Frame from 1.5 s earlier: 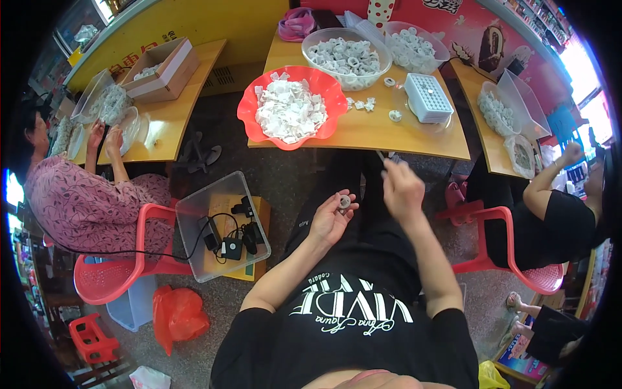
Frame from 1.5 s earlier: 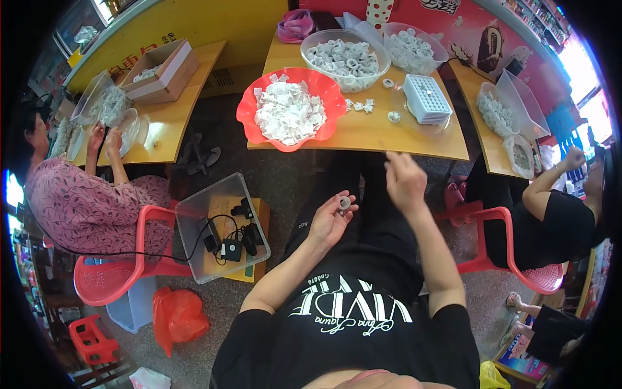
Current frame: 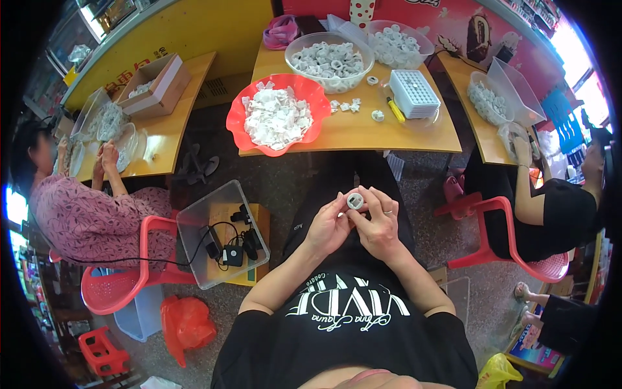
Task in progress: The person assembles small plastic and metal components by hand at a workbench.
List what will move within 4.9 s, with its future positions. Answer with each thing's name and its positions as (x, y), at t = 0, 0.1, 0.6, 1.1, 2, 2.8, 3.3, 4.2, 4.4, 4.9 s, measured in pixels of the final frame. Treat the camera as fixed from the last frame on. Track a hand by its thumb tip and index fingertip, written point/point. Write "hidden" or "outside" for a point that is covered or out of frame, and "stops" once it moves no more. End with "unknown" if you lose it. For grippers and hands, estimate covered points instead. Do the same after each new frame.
left hand: (338, 193)/(358, 190) (340, 196)/(358, 192) (346, 203)/(358, 193) (348, 205)/(359, 195) (344, 200)/(357, 191) (349, 206)/(354, 192) stops

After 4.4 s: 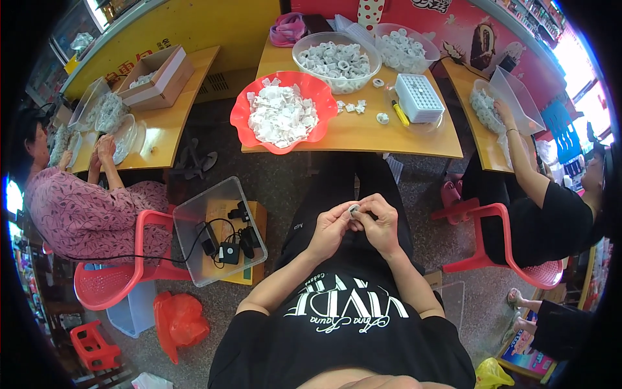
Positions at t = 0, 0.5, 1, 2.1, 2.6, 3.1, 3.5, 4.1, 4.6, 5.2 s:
round white plastic socket housing: (354, 209) (349, 211) (340, 203) (330, 210) (339, 202) (354, 212) (353, 211) (353, 212) stops
small white plastic insert cap: hidden hidden hidden hidden (362, 155) (365, 214) (361, 214) (354, 216) hidden hidden
left hand: (349, 211)/(360, 204) (351, 211)/(360, 205) (332, 201)/(344, 193) (324, 204)/(337, 205) (329, 203)/(344, 192) (347, 211)/(362, 203) (344, 210)/(359, 202) (344, 211)/(355, 206) (347, 212)/(357, 208) (349, 215)/(358, 206)
right hand: (357, 212)/(360, 212) (360, 210)/(358, 211) (366, 180)/(368, 181) (354, 114)/(350, 111) (365, 152)/(363, 148) (370, 212)/(367, 207) (366, 215)/(366, 213) (362, 214)/(361, 214) (360, 214)/(360, 211) (357, 212)/(357, 210)

